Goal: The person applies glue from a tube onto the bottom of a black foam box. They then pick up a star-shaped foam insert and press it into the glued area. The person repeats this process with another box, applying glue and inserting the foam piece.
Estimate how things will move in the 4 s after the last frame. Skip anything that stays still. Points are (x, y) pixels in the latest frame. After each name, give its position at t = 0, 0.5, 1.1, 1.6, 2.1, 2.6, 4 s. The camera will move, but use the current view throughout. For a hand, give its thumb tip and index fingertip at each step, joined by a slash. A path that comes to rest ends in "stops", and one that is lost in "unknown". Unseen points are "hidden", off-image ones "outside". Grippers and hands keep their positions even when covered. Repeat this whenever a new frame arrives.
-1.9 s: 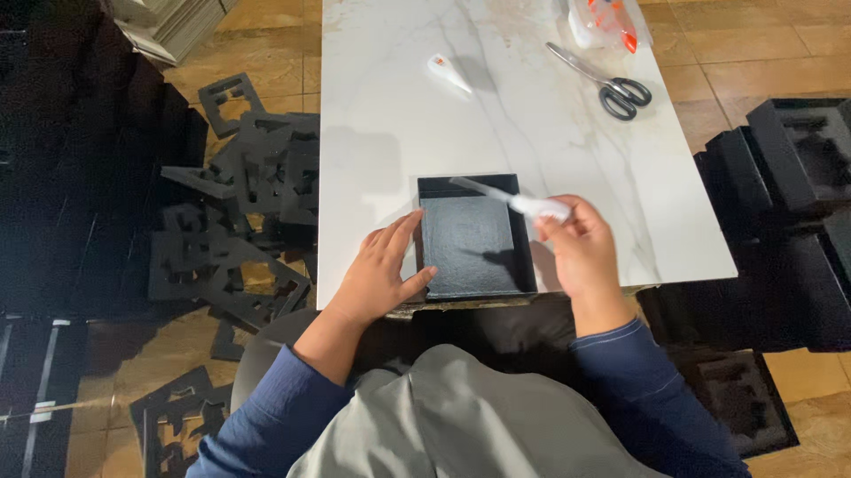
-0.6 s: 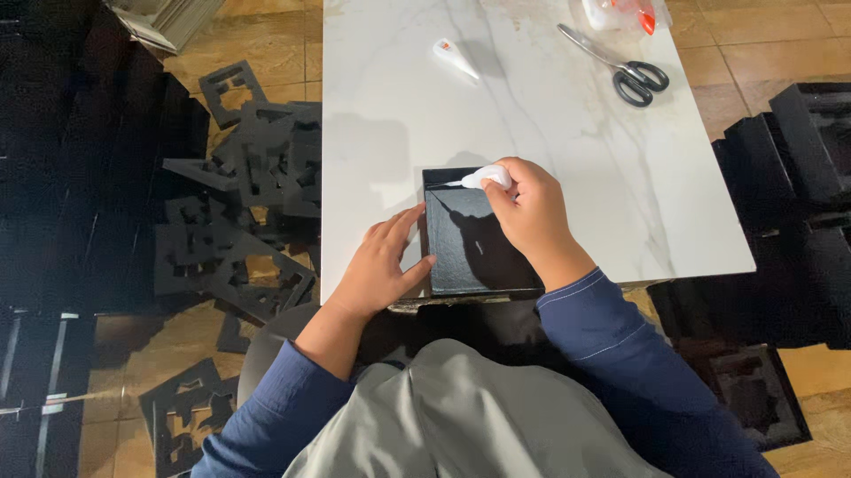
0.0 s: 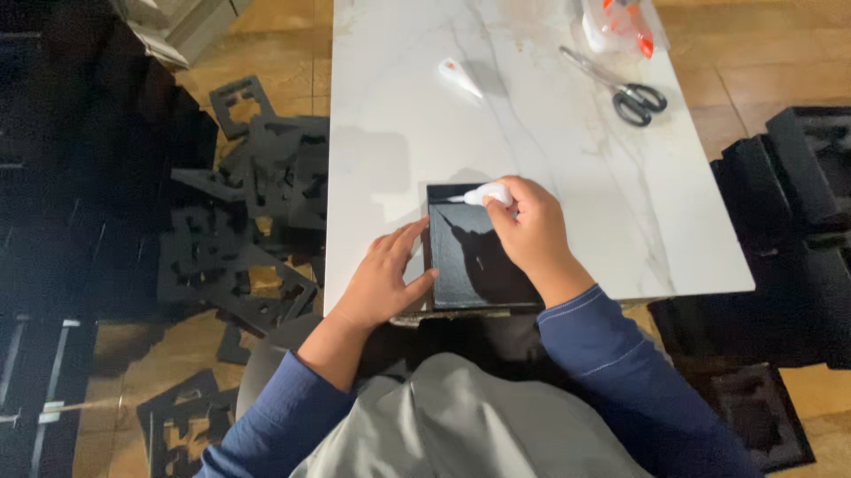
right hand: (487, 199)/(492, 191) (487, 198)/(492, 194) (487, 199)/(490, 193) (488, 199)/(493, 195) (493, 206)/(495, 204) (491, 201)/(494, 197) (491, 210)/(496, 209)

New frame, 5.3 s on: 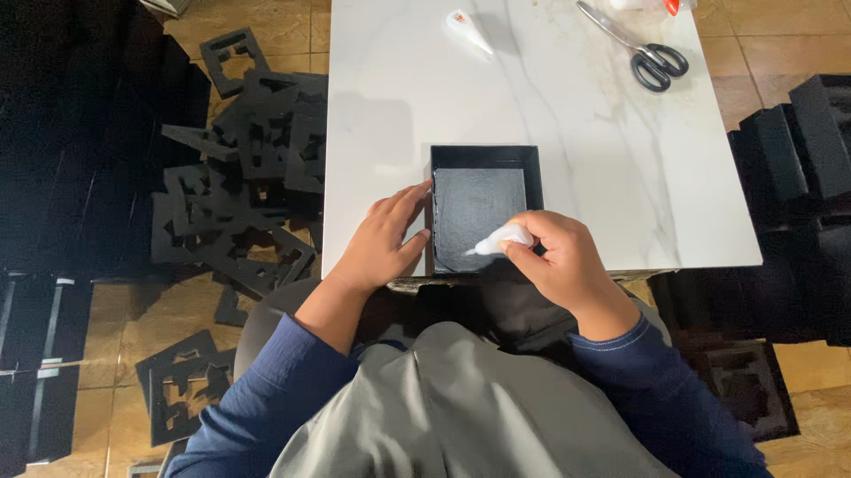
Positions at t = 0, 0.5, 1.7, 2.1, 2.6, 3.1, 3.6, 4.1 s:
white glue bottle: (505, 239) (503, 207) (500, 167) (532, 168) (555, 164) (524, 155) (560, 156) (552, 153)
right hand: (509, 241)/(510, 238) (508, 209)/(509, 207) (499, 168)/(507, 165) (532, 171)/(540, 166) (559, 170)/(568, 167) (526, 158)/(534, 155) (562, 160)/(570, 165) (557, 156)/(568, 161)

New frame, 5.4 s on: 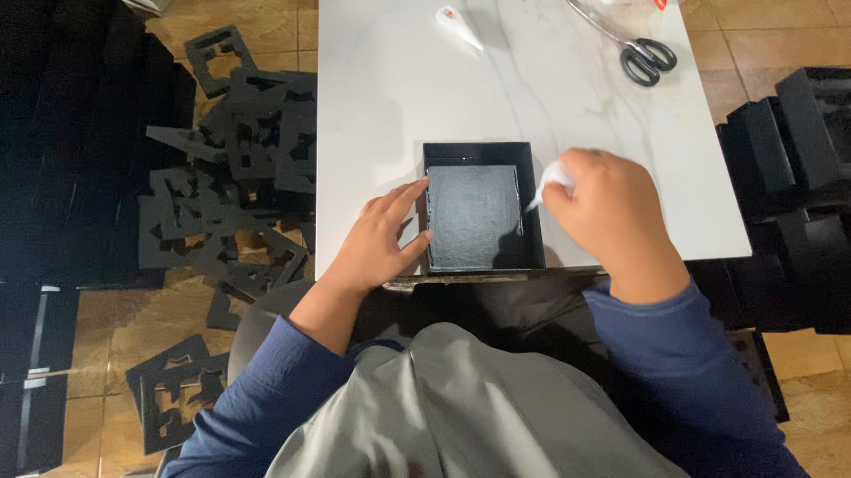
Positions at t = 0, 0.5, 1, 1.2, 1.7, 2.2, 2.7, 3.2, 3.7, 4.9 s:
white glue bottle: (553, 179) (565, 200) (616, 197) (616, 207) (562, 168) (508, 163) (513, 159) (531, 143) (554, 166) (597, 165)
shallow black box: (481, 208) (481, 208) (481, 208) (482, 216) (467, 204) stops
left hand: (431, 237)/(428, 181) (431, 238)/(428, 181) (452, 164)/(457, 123) (434, 158)/(434, 160) (405, 220)/(381, 185) (422, 239)/(392, 192) (423, 241)/(393, 193) (421, 241)/(394, 193) (421, 239)/(394, 193) (426, 260)/(398, 231)
right hand: (557, 184)/(568, 186) (566, 205)/(582, 211) (621, 201)/(626, 196) (618, 209)/(624, 201) (563, 172)/(566, 164) (511, 164)/(515, 164) (519, 161)/(524, 163) (534, 144)/(545, 150) (558, 168)/(572, 174) (600, 169)/(605, 165)

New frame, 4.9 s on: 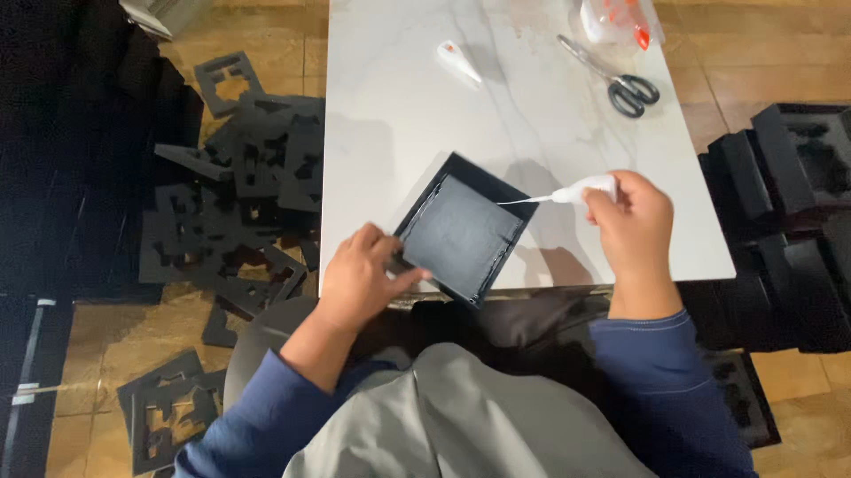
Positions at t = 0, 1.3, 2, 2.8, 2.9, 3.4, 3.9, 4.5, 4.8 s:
white glue bottle: (586, 190) (555, 180) (534, 168) (552, 168) (553, 166) (642, 207) (648, 173) (619, 182) (614, 183)
shallow black box: (464, 228) (488, 230) stops
left hand: (424, 277)/(398, 249) (453, 276)/(438, 206) (448, 274)/(437, 205) (449, 274)/(436, 205) (449, 274)/(436, 205) (442, 260)/(430, 203) (428, 248)/(419, 201) stops
right hand: (589, 194)/(594, 189) (557, 185)/(565, 191) (535, 175)/(548, 178) (552, 173)/(565, 179) (551, 172)/(566, 174) (646, 216)/(649, 200) (641, 181)/(656, 178) (606, 194)/(624, 197) (613, 210)/(647, 186)

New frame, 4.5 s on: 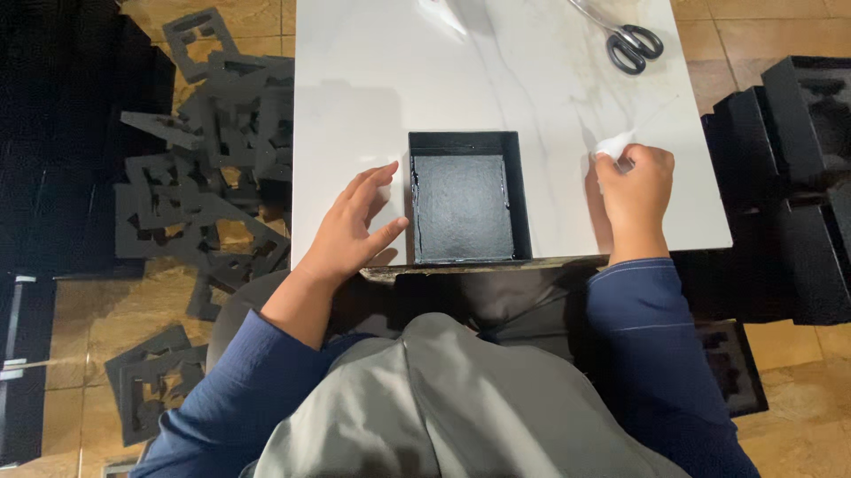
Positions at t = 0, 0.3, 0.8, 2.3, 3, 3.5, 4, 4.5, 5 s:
gray foam insert with star cutout: hidden hidden hidden (54, 171) (471, 219) (470, 206) stops
left hand: (411, 225)/(396, 169) (409, 223)/(393, 170) (208, 204)/(207, 182) (110, 261)/(16, 235) (433, 246)/(411, 198) (435, 227)/(414, 187) (440, 263)/(442, 249) (437, 279)/(432, 261) (457, 278)/(433, 232)
right hand: (600, 160)/(619, 162) (606, 176)/(643, 149) (205, 246)/(190, 217) (139, 180)/(147, 148) (540, 236)/(534, 221) (530, 216)/(522, 205) (525, 255)/(520, 250) (514, 274)/(523, 259) (492, 249)/(504, 229)

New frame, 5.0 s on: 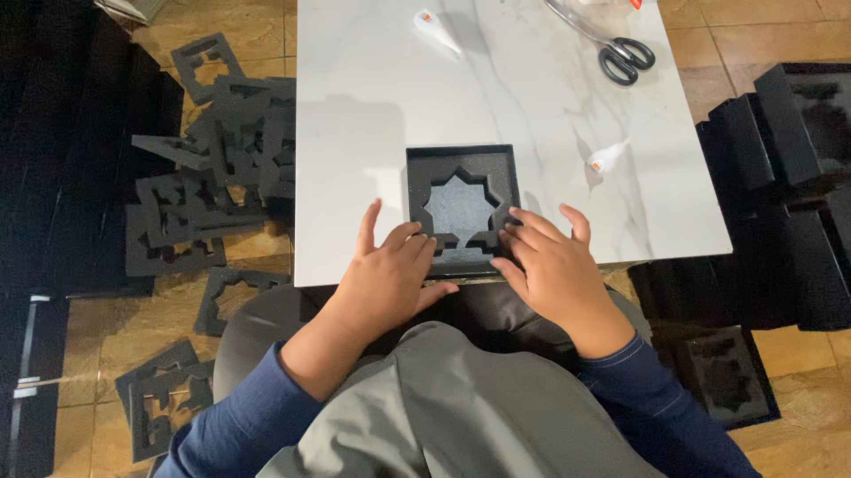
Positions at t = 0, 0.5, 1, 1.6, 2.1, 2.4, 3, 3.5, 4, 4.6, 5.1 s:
left hand: (457, 287)/(433, 243) (462, 235)/(430, 191) (468, 216)/(445, 168) (468, 215)/(443, 171) (468, 217)/(443, 170) (467, 218)/(437, 168) (467, 217)/(436, 172) (467, 216)/(449, 166) (466, 215)/(447, 168) (468, 219)/(436, 169) (468, 215)/(436, 170)
right hand: (491, 259)/(503, 238) (472, 215)/(484, 184) (466, 197)/(474, 161) (464, 199)/(469, 169) (471, 198)/(471, 168) (471, 198)/(476, 166) (477, 201)/(475, 169) (480, 200)/(467, 165) (474, 203)/(464, 169) (478, 204)/(474, 163) (475, 204)/(473, 165)

